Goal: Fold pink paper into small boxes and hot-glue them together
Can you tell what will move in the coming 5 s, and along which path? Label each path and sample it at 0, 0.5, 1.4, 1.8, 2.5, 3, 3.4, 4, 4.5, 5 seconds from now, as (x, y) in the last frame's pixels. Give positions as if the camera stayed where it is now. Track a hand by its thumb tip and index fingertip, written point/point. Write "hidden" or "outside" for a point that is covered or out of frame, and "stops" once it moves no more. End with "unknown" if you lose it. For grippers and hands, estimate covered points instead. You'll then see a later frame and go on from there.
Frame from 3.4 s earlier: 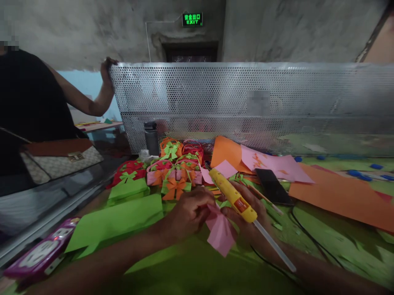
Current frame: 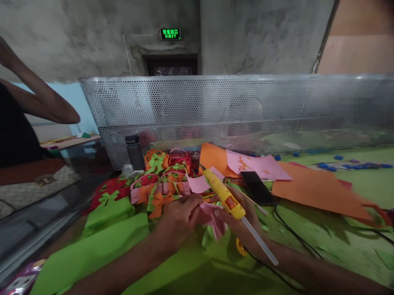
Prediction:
yellow hot glue gun: (225, 195) (223, 191) (218, 187) (221, 189) (219, 192) (214, 192) (210, 194) stops
folded pink paper box: (211, 217) (209, 212) (203, 216) (202, 211) (202, 216) (205, 229) (202, 226) (204, 226) (202, 225) (204, 228)
left hand: (197, 205)/(204, 202) (198, 206)/(204, 203) (185, 206)/(193, 201) (191, 214)/(197, 213) (194, 219)/(199, 215) (192, 210)/(196, 212) (189, 210)/(196, 218) (200, 213)/(195, 215) (197, 210)/(196, 205) (196, 215)/(200, 207)
right hand: (216, 212)/(221, 187) (215, 209)/(216, 185) (207, 204)/(207, 190) (211, 206)/(213, 204) (204, 221)/(213, 216) (211, 215)/(212, 197) (211, 217)/(209, 191) (209, 219)/(207, 192) (205, 217)/(205, 196) (206, 217)/(207, 195)

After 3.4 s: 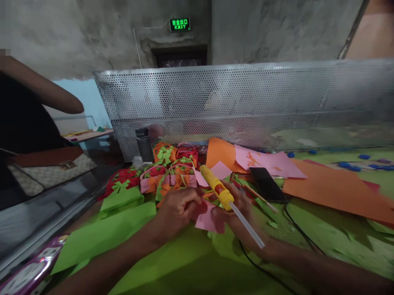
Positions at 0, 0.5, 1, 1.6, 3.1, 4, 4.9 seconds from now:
left hand: (196, 201)/(203, 209) (207, 205)/(202, 206) (204, 201)/(203, 197) (203, 207)/(206, 199) (207, 212)/(207, 214) (199, 204)/(204, 202) (201, 202)/(207, 204)

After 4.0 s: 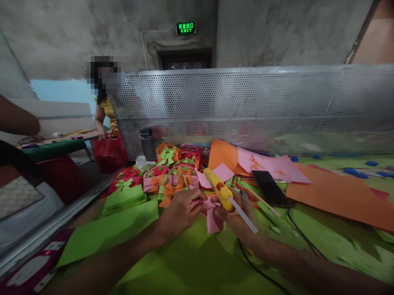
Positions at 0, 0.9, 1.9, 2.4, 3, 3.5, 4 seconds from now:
left hand: (201, 205)/(207, 203) (203, 202)/(209, 205) (198, 201)/(202, 206) (199, 205)/(205, 209) (203, 204)/(204, 212) (204, 205)/(208, 206) (203, 206)/(206, 205)

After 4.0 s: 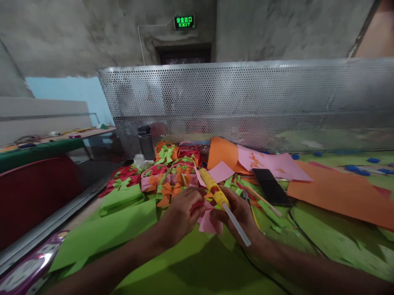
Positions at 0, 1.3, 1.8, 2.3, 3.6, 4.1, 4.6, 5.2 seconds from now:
yellow hot glue gun: (214, 188) (220, 184) (223, 183) (222, 184) (220, 180) (223, 183) (240, 172) (232, 180)
folded pink paper box: (209, 220) (209, 225) (209, 226) (208, 227) (205, 243) (207, 242) (207, 208) (212, 209)
left hand: (202, 206)/(205, 205) (201, 206)/(207, 202) (203, 209)/(209, 212) (203, 204)/(207, 213) (204, 209)/(211, 217) (203, 214)/(204, 229) (201, 199)/(200, 205) (204, 204)/(204, 211)
right hand: (216, 213)/(213, 189) (217, 209)/(216, 187) (218, 209)/(218, 201) (217, 211)/(217, 200) (212, 210)/(216, 204) (213, 212)/(213, 202) (223, 190)/(226, 191) (214, 201)/(221, 203)

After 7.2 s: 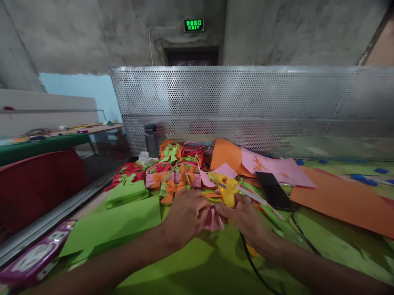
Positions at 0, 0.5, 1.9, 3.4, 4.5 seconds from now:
folded pink paper box: (213, 219) (213, 218) (211, 226) (217, 227) (216, 218)
right hand: (214, 203)/(220, 203) (215, 206)/(221, 212) (217, 207)/(218, 203) (219, 211)/(222, 196) (222, 209)/(222, 197)

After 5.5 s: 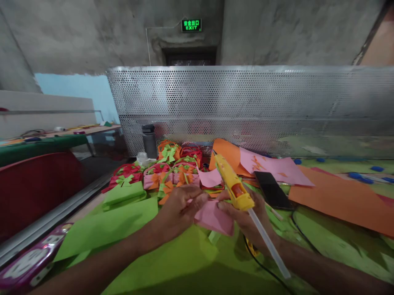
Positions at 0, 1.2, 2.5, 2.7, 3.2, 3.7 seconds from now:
yellow hot glue gun: (233, 184) (231, 184) (229, 192) (228, 194) (227, 194) (226, 182)
folded pink paper box: (214, 216) (213, 209) (212, 214) (209, 204) (209, 219) (210, 217)
left hand: (207, 197)/(211, 206) (207, 202)/(206, 206) (203, 195)/(209, 196) (202, 199)/(211, 200) (210, 207)/(215, 209) (204, 209)/(210, 211)
right hand: (220, 205)/(222, 197) (220, 202)/(220, 193) (221, 211)/(224, 187) (220, 211)/(222, 189) (219, 211)/(218, 191) (219, 204)/(219, 201)

